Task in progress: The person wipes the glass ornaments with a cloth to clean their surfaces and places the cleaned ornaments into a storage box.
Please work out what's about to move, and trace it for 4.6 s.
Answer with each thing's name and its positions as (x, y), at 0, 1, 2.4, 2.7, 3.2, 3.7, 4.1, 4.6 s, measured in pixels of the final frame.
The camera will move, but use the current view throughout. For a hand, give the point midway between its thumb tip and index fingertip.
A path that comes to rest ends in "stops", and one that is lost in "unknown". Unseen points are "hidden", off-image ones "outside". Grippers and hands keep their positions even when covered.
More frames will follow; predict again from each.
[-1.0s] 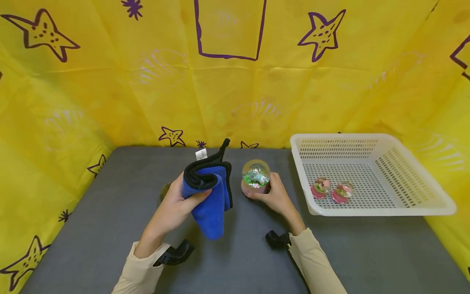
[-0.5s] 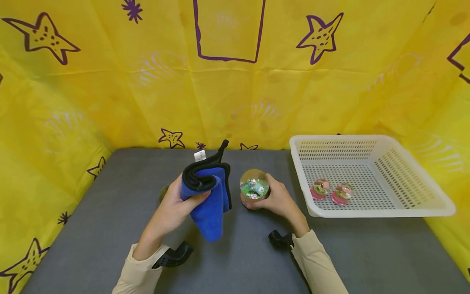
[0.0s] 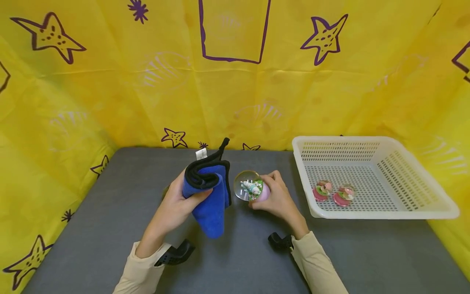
llama snow globe with pink base: (251, 187) (248, 185) (243, 196) (248, 189) (250, 186) (244, 196) (250, 188) (249, 192)
left hand: (207, 180) (216, 183) (206, 188) (216, 185) (222, 185) (213, 180) (225, 185) (209, 180)

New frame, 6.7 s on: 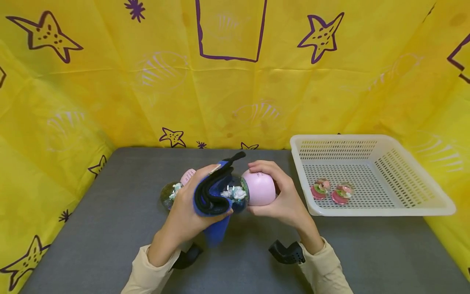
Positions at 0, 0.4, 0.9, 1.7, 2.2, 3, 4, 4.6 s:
blue cloth with black trim: (213, 196) (207, 201) (218, 188) (210, 198) (216, 199) (213, 201) (199, 201) (202, 204)
llama snow globe with pink base: (248, 190) (245, 192) (250, 181) (246, 190) (245, 196) (241, 201) (232, 208) (239, 202)
left hand: (224, 188) (212, 183) (220, 183) (217, 183) (225, 188) (223, 189) (210, 185) (213, 187)
right hand: (246, 190) (245, 192) (250, 181) (243, 190) (239, 196) (234, 198) (232, 208) (239, 201)

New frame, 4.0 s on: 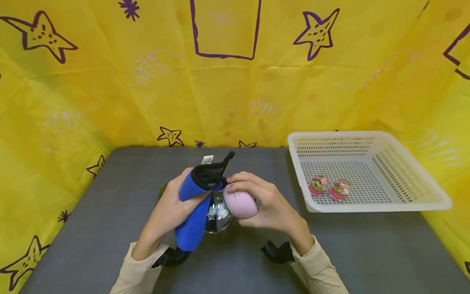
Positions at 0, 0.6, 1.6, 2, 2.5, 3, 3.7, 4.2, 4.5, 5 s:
blue cloth with black trim: (197, 199) (200, 202) (205, 197) (208, 195) (205, 194) (204, 191) (206, 190) (207, 198) (205, 205) (205, 201)
llama snow globe with pink base: (230, 207) (236, 201) (241, 190) (244, 184) (240, 186) (237, 183) (235, 181) (239, 191) stops
right hand: (230, 206) (237, 199) (243, 188) (244, 185) (248, 183) (243, 184) (240, 189) (241, 197) (237, 193) (234, 186)

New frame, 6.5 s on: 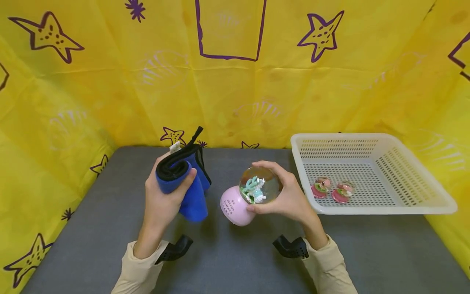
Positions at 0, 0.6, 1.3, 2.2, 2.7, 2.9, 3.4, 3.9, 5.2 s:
blue cloth with black trim: (185, 181) (220, 204) (217, 210) (211, 214) (205, 220) (206, 220) (202, 215) hidden (216, 219)
llama snow globe with pink base: (250, 194) (249, 198) (249, 202) (247, 208) (248, 212) (248, 212) (246, 205) (250, 192) (251, 180)
left hand: (186, 165) (232, 197) (229, 202) (226, 197) (222, 200) (222, 197) (214, 192) unknown
right hand: (248, 188) (242, 194) (244, 196) (243, 202) (248, 204) (246, 203) (246, 195) (258, 180) (254, 181)

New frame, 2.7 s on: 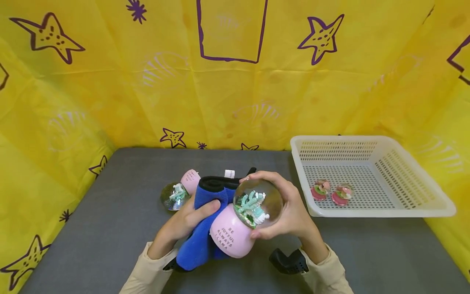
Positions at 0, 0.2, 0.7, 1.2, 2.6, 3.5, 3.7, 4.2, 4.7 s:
blue cloth with black trim: (205, 220) (205, 221) (201, 216) hidden (215, 220) (207, 213) (209, 216) (207, 200) (201, 186)
llama snow globe with pink base: (248, 213) (247, 213) (245, 205) (250, 193) (251, 181) (243, 186) (247, 180) stops
left hand: (221, 201) (222, 198) (214, 192) unknown
right hand: (247, 205) (246, 203) (245, 195) (258, 181) (254, 182) (248, 191) (252, 188) (254, 188) (251, 183)

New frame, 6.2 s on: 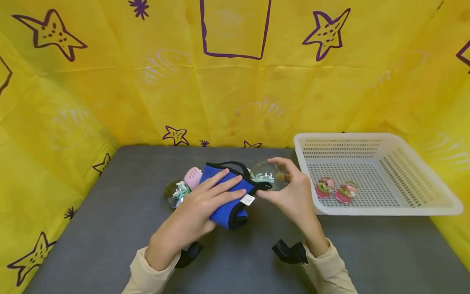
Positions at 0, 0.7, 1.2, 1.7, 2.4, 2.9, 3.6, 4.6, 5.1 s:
blue cloth with black trim: (228, 197) (203, 208) (206, 211) (233, 207) (208, 205) (211, 197) (202, 197) (212, 205) (212, 205)
llama snow globe with pink base: (260, 178) (248, 200) (250, 201) (263, 185) (266, 179) (253, 190) (253, 204) (331, 166) (348, 160)
left hand: (229, 202) (212, 190) (215, 190) (240, 217) (212, 195) (216, 186) (205, 181) (218, 190) (217, 190)
right hand: (260, 178) (251, 200) (253, 195) (259, 179) (271, 173) (253, 193) (262, 211) (336, 170) (349, 160)

